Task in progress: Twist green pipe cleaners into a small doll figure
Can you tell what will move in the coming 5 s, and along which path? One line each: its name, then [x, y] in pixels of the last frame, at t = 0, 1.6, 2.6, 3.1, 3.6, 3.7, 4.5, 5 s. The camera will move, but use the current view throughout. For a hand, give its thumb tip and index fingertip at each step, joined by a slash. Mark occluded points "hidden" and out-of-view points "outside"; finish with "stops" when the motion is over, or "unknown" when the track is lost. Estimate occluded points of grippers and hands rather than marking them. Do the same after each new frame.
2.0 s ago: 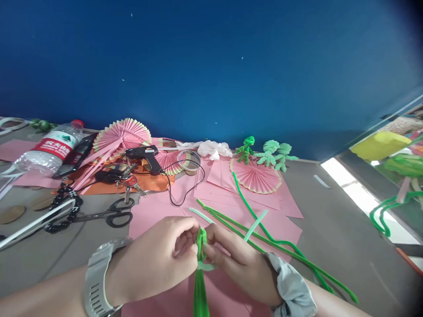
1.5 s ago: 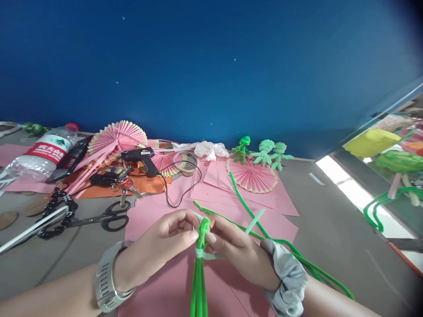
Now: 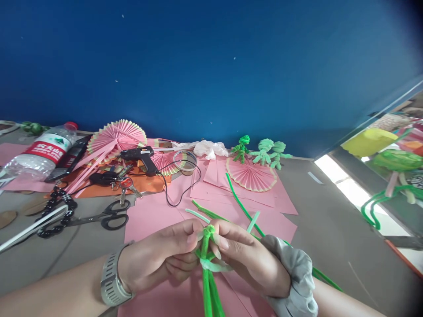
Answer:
green pipe cleaner doll with pale green wrap: [206, 251] [201, 246] [205, 247] [205, 249] [205, 243] [206, 239] [212, 276] [209, 275]
left hand: [198, 234]/[193, 248] [199, 219]/[195, 236] unknown
right hand: [219, 238]/[219, 255] [207, 233]/[195, 220] [217, 235]/[206, 226] [215, 236]/[200, 224] [216, 227]/[205, 216] [215, 228]/[211, 225] [223, 274]/[224, 271] [220, 277]/[223, 277]

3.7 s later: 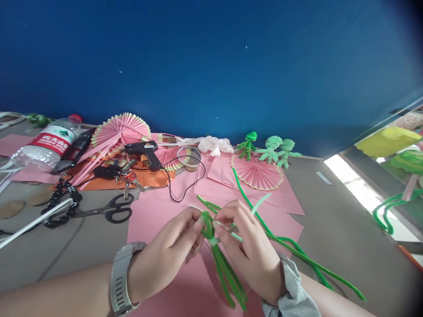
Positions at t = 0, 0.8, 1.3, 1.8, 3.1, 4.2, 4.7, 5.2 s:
green pipe cleaner doll with pale green wrap: [211, 237] [218, 277] [216, 275] [220, 266] [216, 275] [223, 297] [212, 261] [210, 263]
left hand: [202, 221]/[209, 235] [220, 270]/[209, 268] [216, 244]/[209, 284] [221, 269]/[205, 281] [215, 283]/[196, 279] outside/[196, 297] [205, 244]/[201, 261] [211, 227]/[205, 248]
right hand: [219, 226]/[216, 223] [230, 276]/[230, 272] [227, 278]/[230, 278] [226, 286]/[232, 275] [220, 255]/[225, 270] [232, 270]/[234, 299] [237, 241]/[230, 263] [212, 243]/[214, 238]

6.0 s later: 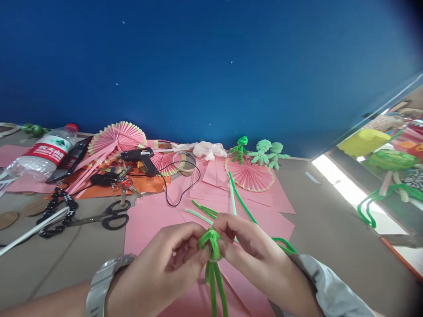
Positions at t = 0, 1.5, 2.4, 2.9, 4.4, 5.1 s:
green pipe cleaner doll with pale green wrap: [211, 250] [213, 263] [202, 254] [205, 250] [207, 246] [204, 251]
left hand: [212, 245]/[210, 256] [203, 237]/[197, 261] [216, 263]/[196, 261] [210, 257]/[202, 254] [206, 244]/[205, 253] [204, 234]/[199, 256]
right hand: [217, 237]/[219, 244] [220, 230]/[224, 258] [207, 237]/[210, 259] [212, 233]/[209, 251] [213, 224]/[214, 246] [212, 231]/[210, 251]

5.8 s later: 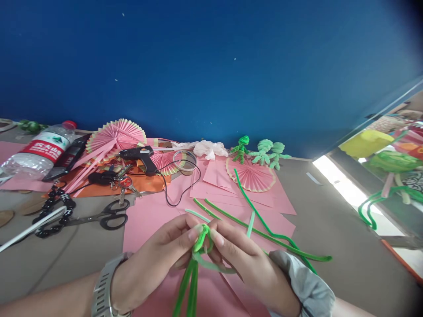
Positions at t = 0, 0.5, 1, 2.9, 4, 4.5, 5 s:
green pipe cleaner doll with pale green wrap: [200, 246] [203, 257] [205, 228] [208, 231] [204, 217] [216, 275] [193, 207]
right hand: [214, 231]/[212, 253] [214, 237]/[216, 264] [218, 218]/[218, 235] [216, 219]/[216, 225] [204, 230]/[207, 240] [209, 248]/[212, 258] [220, 237]/[204, 224]

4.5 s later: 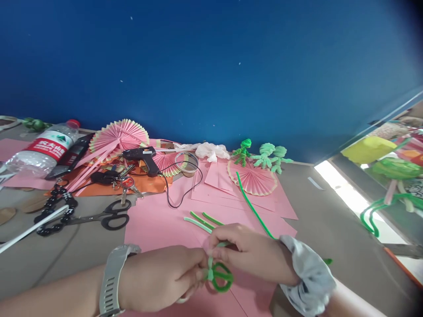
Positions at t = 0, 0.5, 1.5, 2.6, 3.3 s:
green pipe cleaner doll with pale green wrap: [217, 276] [196, 208] [204, 217] [209, 233] [212, 229]
right hand: [211, 250]/[213, 259] [222, 239]/[206, 225] [228, 244]/[207, 236] [233, 242]/[224, 245] [222, 243]/[225, 256]

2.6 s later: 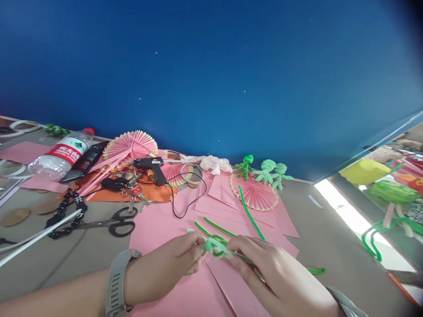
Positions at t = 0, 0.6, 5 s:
green pipe cleaner doll with pale green wrap: [214, 247] [218, 243] [193, 196]
left hand: [207, 255]/[206, 264] [202, 238]/[205, 261] [180, 207]/[183, 219]
right hand: [238, 257]/[229, 260] [228, 257]/[230, 272] unknown

